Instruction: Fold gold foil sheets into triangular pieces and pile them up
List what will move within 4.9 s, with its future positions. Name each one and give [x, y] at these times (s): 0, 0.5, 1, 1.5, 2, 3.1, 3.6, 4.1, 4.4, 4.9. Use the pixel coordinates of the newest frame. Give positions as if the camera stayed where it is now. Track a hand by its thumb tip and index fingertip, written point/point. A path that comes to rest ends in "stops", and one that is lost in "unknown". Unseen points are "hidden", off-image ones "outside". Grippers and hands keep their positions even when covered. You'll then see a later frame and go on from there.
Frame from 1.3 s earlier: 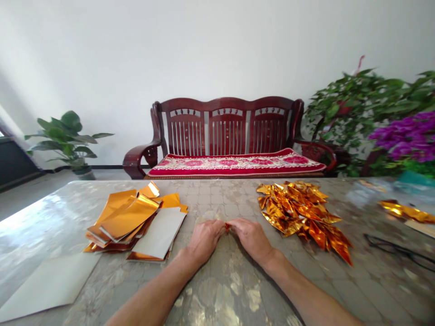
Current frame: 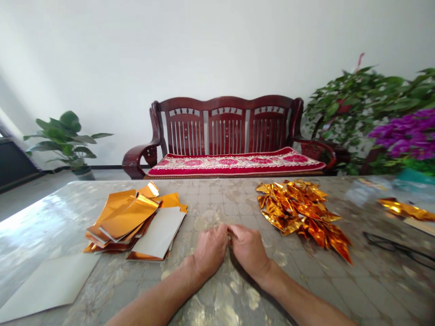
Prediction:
folded gold foil piece: [228, 234] [227, 223] stops
left hand: [224, 233]/[226, 237] [220, 225]/[220, 230] [219, 227]/[223, 226] [218, 226]/[223, 231] [215, 226]/[221, 229] [219, 224]/[221, 228] [221, 225]/[224, 230] [222, 226]/[226, 230] [222, 226]/[226, 230] [221, 225]/[226, 226]
right hand: [233, 231]/[225, 236] [235, 225]/[228, 215] [233, 227]/[230, 230] [234, 228]/[228, 230] [234, 229]/[229, 232] [233, 226]/[228, 226] [232, 226]/[228, 229] [231, 226]/[226, 228] [231, 226]/[224, 227] [233, 224]/[227, 221]

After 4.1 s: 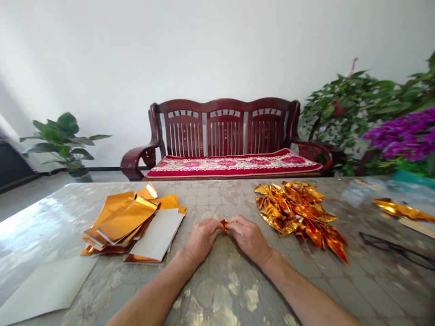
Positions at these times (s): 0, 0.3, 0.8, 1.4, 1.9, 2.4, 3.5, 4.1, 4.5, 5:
left hand: [220, 227]/[224, 231] [220, 227]/[224, 231] [219, 226]/[224, 227] [220, 227]/[220, 231] [221, 227]/[221, 232] [222, 228]/[222, 233] [220, 228]/[220, 234] [216, 225]/[220, 223] [217, 224]/[222, 228] [215, 225]/[220, 228]

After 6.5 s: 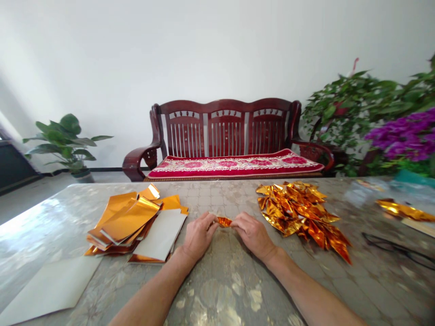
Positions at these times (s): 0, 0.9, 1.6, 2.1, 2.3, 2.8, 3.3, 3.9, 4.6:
folded gold foil piece: [224, 222] [225, 225] [224, 222] [226, 220] [225, 221] [225, 223] [223, 227] [223, 231] [222, 239]
left hand: [216, 223]/[218, 225] [218, 227]/[216, 233] [218, 224]/[218, 217] [219, 220]/[222, 225] [214, 214]/[219, 223] [217, 219]/[219, 222] [216, 221]/[217, 225] [218, 222]/[220, 227] [220, 227]/[221, 233]
right hand: [234, 225]/[230, 227] [236, 225]/[231, 229] [238, 226]/[231, 218] [237, 223]/[234, 215] [236, 224]/[233, 217] [235, 228]/[231, 219] [228, 217]/[223, 216] [227, 215]/[225, 220] [231, 225]/[228, 229]

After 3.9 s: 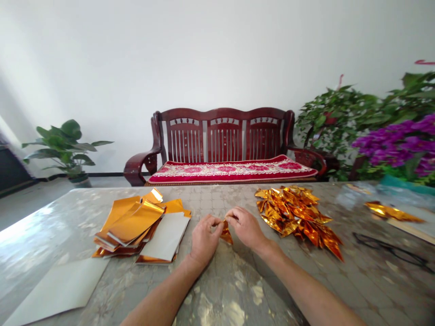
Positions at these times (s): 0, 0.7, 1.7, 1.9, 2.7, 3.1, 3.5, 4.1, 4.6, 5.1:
folded gold foil piece: [226, 232] [225, 239] [220, 222] [212, 213] [223, 215] [222, 224] [221, 227] [222, 231] [226, 220] [228, 221]
left hand: [221, 223]/[222, 227] [223, 228]/[223, 234] [214, 215]/[215, 220] [208, 210]/[207, 213] [219, 219]/[218, 219] [220, 219]/[219, 217] [217, 220]/[218, 221] [220, 221]/[220, 223] [221, 225]/[221, 219] [220, 227]/[225, 225]
right hand: [229, 217]/[227, 221] [233, 226]/[230, 230] [233, 216]/[224, 215] [228, 216]/[224, 212] [233, 209]/[230, 211] [226, 219]/[222, 223] [225, 222]/[223, 225] [227, 226]/[221, 220] [236, 214]/[231, 214] [235, 214]/[229, 217]

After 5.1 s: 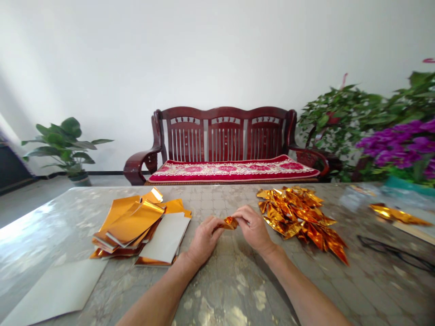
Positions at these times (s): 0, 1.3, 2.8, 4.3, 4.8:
left hand: [222, 229]/[227, 227] [225, 232]/[229, 237] [214, 228]/[219, 230] [219, 226]/[225, 227] [216, 224]/[224, 224]
right hand: [237, 216]/[231, 219] [235, 227]/[227, 232] [236, 227]/[227, 231] [237, 227]/[230, 232] [235, 224]/[228, 226]

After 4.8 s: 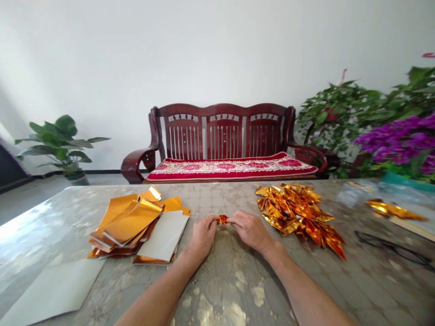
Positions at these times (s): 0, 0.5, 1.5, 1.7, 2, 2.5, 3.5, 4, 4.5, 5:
folded gold foil piece: [223, 219] [224, 219] [250, 199] [261, 193] [281, 185] hidden hidden hidden hidden hidden
left hand: [215, 222]/[222, 221] [212, 224]/[221, 225] [221, 225]/[222, 220] [221, 226]/[222, 220] [220, 226]/[222, 219] [220, 225]/[222, 219] [220, 226]/[223, 219] [225, 230]/[224, 219] [188, 227]/[188, 218] [169, 224]/[169, 221]
right hand: [234, 222]/[227, 223] [237, 219]/[230, 223] [259, 206]/[256, 199] [267, 201]/[265, 195] [288, 192]/[288, 187] [319, 193]/[320, 190] [349, 221]/[340, 214] [363, 231]/[355, 225] unknown

